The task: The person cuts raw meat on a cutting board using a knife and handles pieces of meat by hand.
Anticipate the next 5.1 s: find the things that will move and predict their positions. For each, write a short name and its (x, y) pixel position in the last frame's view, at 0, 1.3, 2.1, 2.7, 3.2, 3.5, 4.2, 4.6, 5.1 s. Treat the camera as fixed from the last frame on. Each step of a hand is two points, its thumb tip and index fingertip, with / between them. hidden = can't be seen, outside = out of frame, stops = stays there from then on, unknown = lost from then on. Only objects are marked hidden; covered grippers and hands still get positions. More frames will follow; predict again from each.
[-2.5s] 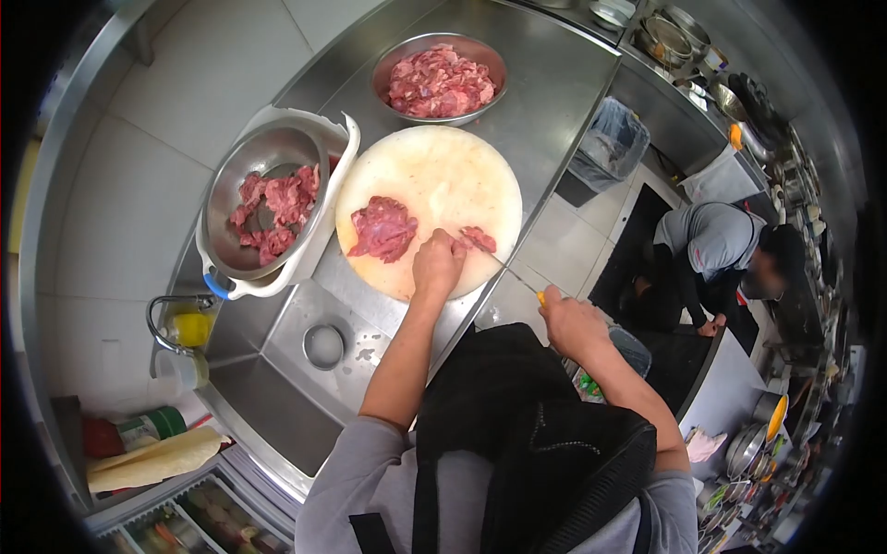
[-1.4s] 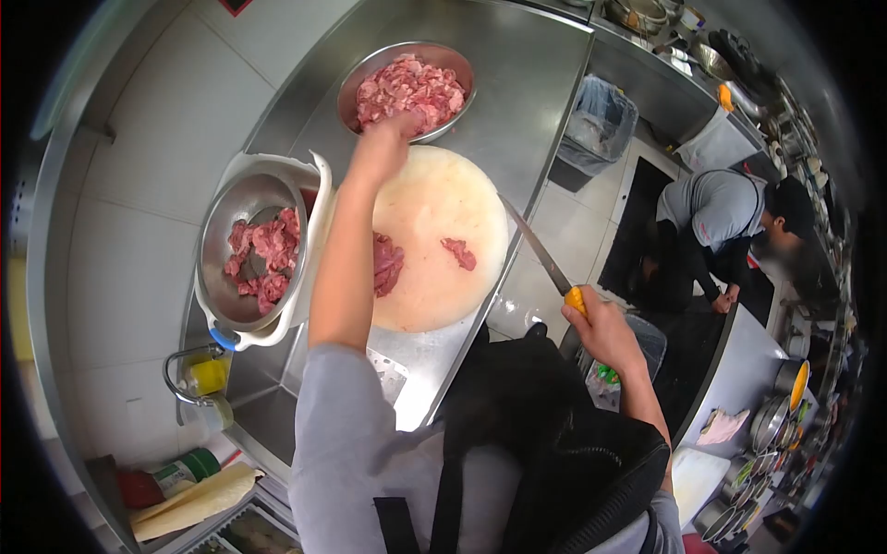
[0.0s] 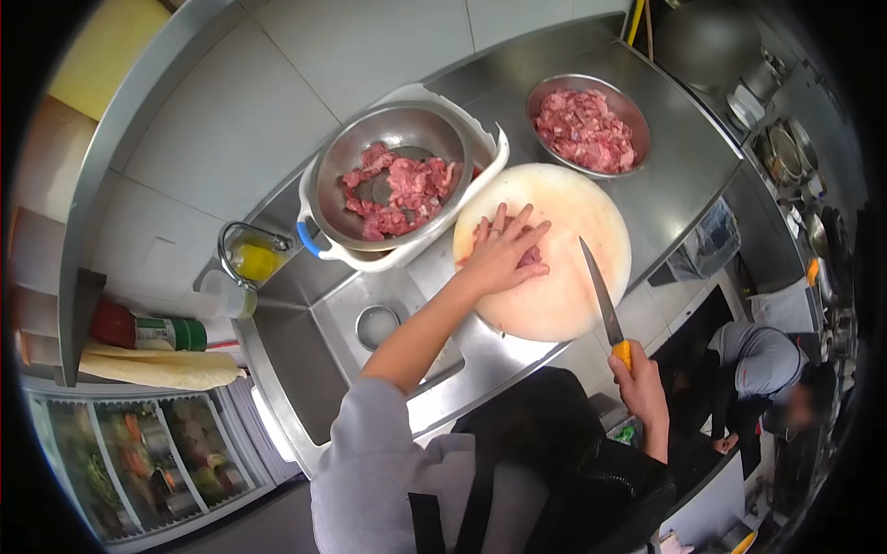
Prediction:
knife with yellow handle: (608, 310) (618, 320) (649, 333) (657, 351) (662, 339) (630, 335) (611, 343) (623, 334) (637, 332)
long strip of raw meat: hidden (439, 139) (582, 264) (574, 273) (625, 272) (572, 293) (587, 283) (585, 281) (594, 287)
left hand: (541, 262)/(539, 220) (422, 90)/(430, 113) (572, 325)/(576, 313) (580, 231)/(571, 229) (614, 252)/(612, 241) (532, 303)/(530, 296) (550, 295)/(544, 288) (547, 291)/(541, 286) (559, 309)/(563, 306)
right hand: (612, 359)/(621, 348) (620, 368)/(628, 361) (645, 371)/(651, 367) (649, 387)/(655, 381) (655, 375)/(661, 368) (631, 379)/(638, 370) (616, 371)/(622, 375) (626, 363)/(634, 361) (638, 364)/(644, 358)

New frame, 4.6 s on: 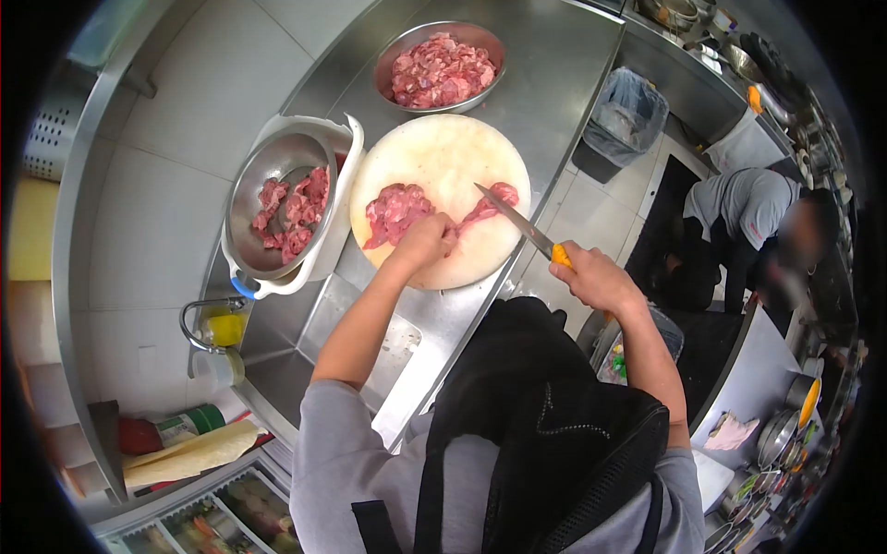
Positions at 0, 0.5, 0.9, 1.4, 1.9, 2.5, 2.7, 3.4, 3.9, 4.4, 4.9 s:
knife with yellow handle: (538, 238) (550, 230) (587, 228) (594, 220) (539, 242) (537, 227) (530, 243) (538, 240) (525, 230) (533, 225) (527, 238)
left hand: (453, 233)/(446, 232) (460, 244)/(466, 240) (478, 219)/(492, 211) (505, 181)/(501, 180) (480, 223)/(478, 221) (457, 254)/(450, 242) (475, 235)/(468, 226) (463, 233)/(462, 232) (460, 238)/(459, 234) (459, 236)/(456, 238) (462, 238)/(463, 217)
right hand: (553, 266)/(566, 261) (564, 262)/(575, 253) (596, 259)/(601, 249) (605, 257)/(607, 248) (554, 270)/(561, 256) (558, 260)/(569, 248) (555, 273)/(565, 257) (579, 266)/(575, 247) (561, 251)/(564, 241) (554, 247)/(566, 233) (545, 262)/(558, 248)

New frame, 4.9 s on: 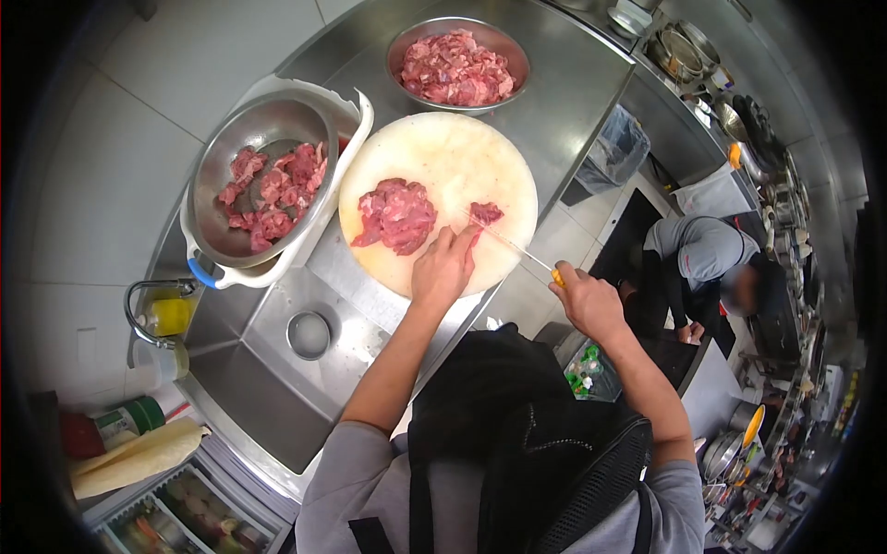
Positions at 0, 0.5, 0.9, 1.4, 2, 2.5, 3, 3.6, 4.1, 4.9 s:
knife with yellow handle: (536, 260) (530, 243) (532, 239) (555, 251) (552, 257) (575, 284) (606, 280) (588, 273) (569, 253) (555, 268)
long strip of raw meat: (477, 224) (473, 224) (474, 222) (479, 226) (476, 230) (447, 259) (454, 257) (481, 231) (478, 224) (488, 234)
small dark chunk of raw meat: hidden hidden hidden hidden (494, 210) (436, 189) (380, 171) stops
left hand: (467, 250)/(474, 228) (463, 251)/(472, 231) (460, 253)/(472, 235) (459, 253)/(471, 235) (479, 220)/(486, 205) (405, 194)/(416, 178) (459, 233)/(467, 222) (480, 246)/(473, 246) (464, 251)/(448, 236) (457, 258)/(449, 253)
right hand: (552, 287)/(565, 275) (556, 269)/(568, 261) (555, 262)/(567, 254) (571, 273)/(583, 263) (571, 285)/(583, 275) (590, 316)/(603, 307) (612, 310)/(621, 299) (597, 306)/(604, 294) (577, 286)/(591, 281) (562, 300)/(574, 292)

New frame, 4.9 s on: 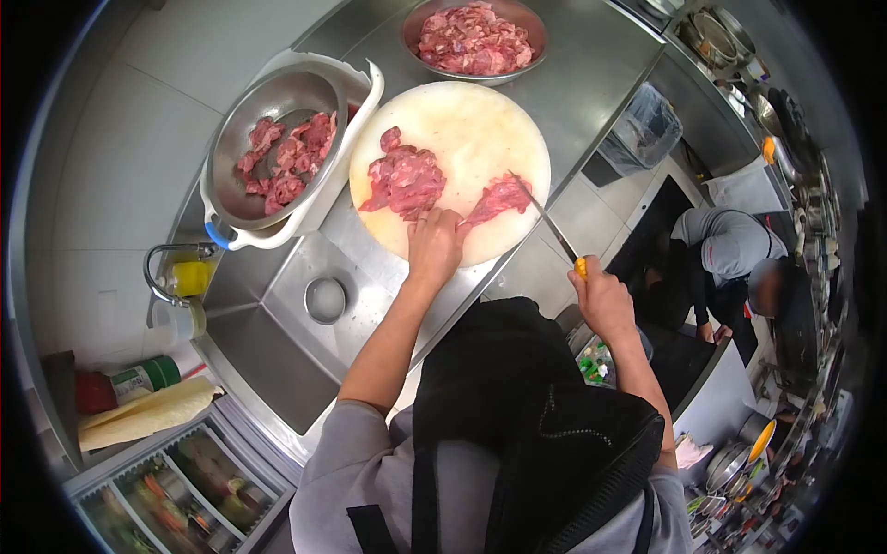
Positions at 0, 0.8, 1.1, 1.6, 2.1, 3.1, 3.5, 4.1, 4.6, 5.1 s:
knife with yellow handle: (564, 242) (511, 247) (529, 246) (547, 246) (515, 249) (524, 260) (506, 241) (537, 230) (509, 238) (517, 232)
long strip of raw meat: (495, 202) (489, 200) (490, 200) (487, 202) (491, 202) (484, 205) (487, 207) (484, 210) (481, 207) (477, 206)
left hand: (463, 226)/(455, 221) (464, 231)/(458, 236) (458, 241)/(458, 244) (450, 232)/(446, 236) (464, 239)/(462, 239) (447, 239)/(443, 242) (452, 249)/(451, 253) (442, 252)/(440, 250) (449, 256)/(449, 256) (443, 259)/(443, 260)
right hand: (569, 277)/(583, 270) (537, 277)/(550, 270) (561, 279)/(569, 269) (562, 283)/(579, 275) (534, 280)/(550, 273) (540, 298)/(558, 291) (530, 271)/(546, 265) (551, 264)/(566, 256) (534, 268)/(548, 261) (542, 261)/(557, 252)

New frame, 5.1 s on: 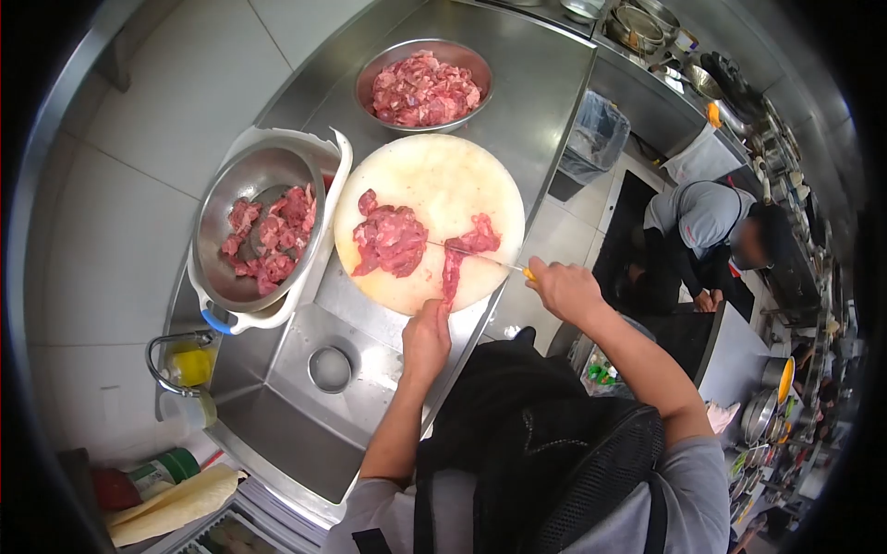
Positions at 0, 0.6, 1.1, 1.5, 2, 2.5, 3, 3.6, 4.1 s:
knife with yellow handle: (504, 265) (523, 289) (508, 267) (535, 251) (526, 282) (524, 270) (535, 235) (519, 278) (508, 268)
left hand: (443, 306)/(443, 306) (434, 309)/(434, 309) (445, 317)/(446, 317) (418, 313)/(416, 311) (468, 270)/(461, 261) (461, 271)/(459, 268) stops
right hand: (533, 285)/(545, 273) (545, 314)/(559, 303) (534, 286)/(548, 274) (551, 281)/(563, 269) (550, 305)/(562, 292) (551, 289)/(559, 279) (556, 261)/(568, 248) (546, 300)/(554, 288) (534, 284)/(538, 272)

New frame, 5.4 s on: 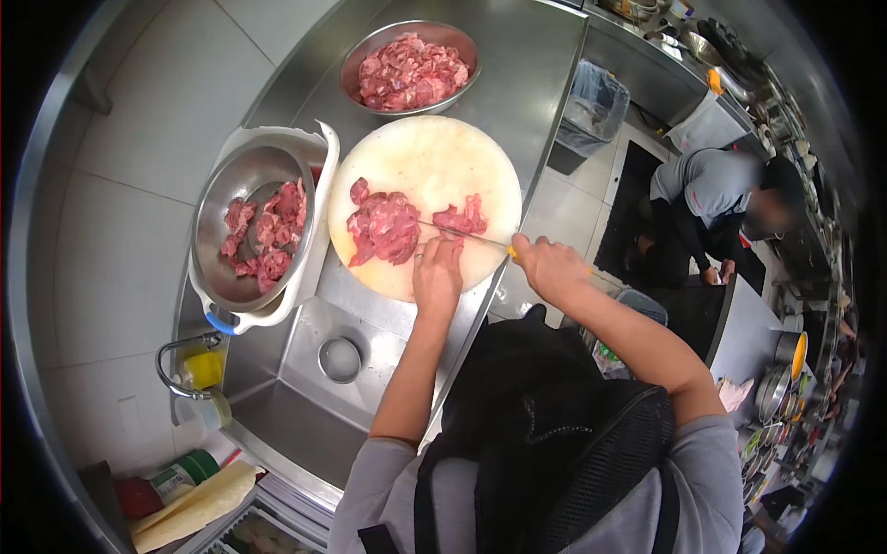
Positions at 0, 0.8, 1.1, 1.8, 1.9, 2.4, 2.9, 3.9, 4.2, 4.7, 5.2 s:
knife with yellow handle: (491, 242) (514, 233) (525, 241) (512, 244) (526, 246) (503, 229) (525, 217) (488, 225) (512, 223) (520, 242) (489, 232)
left hand: (459, 248)/(455, 247) (452, 257)/(452, 256) (456, 249)/(442, 243) (453, 244)/(449, 244) (452, 243)/(448, 243) (451, 248)/(449, 246) (451, 247)/(446, 242) (453, 238)/(450, 236) (452, 246)/(450, 244) (452, 239)/(440, 230) (455, 239)/(450, 241)
right hand: (524, 259)/(530, 251) (541, 252)/(554, 239) (549, 265)/(563, 250) (541, 261)/(549, 250) (554, 265)/(565, 252) (532, 244)/(543, 229) (551, 241)/(564, 225) (513, 240)/(522, 227) (539, 241)/(551, 227) (541, 268)/(556, 252) (518, 249)/(529, 238)

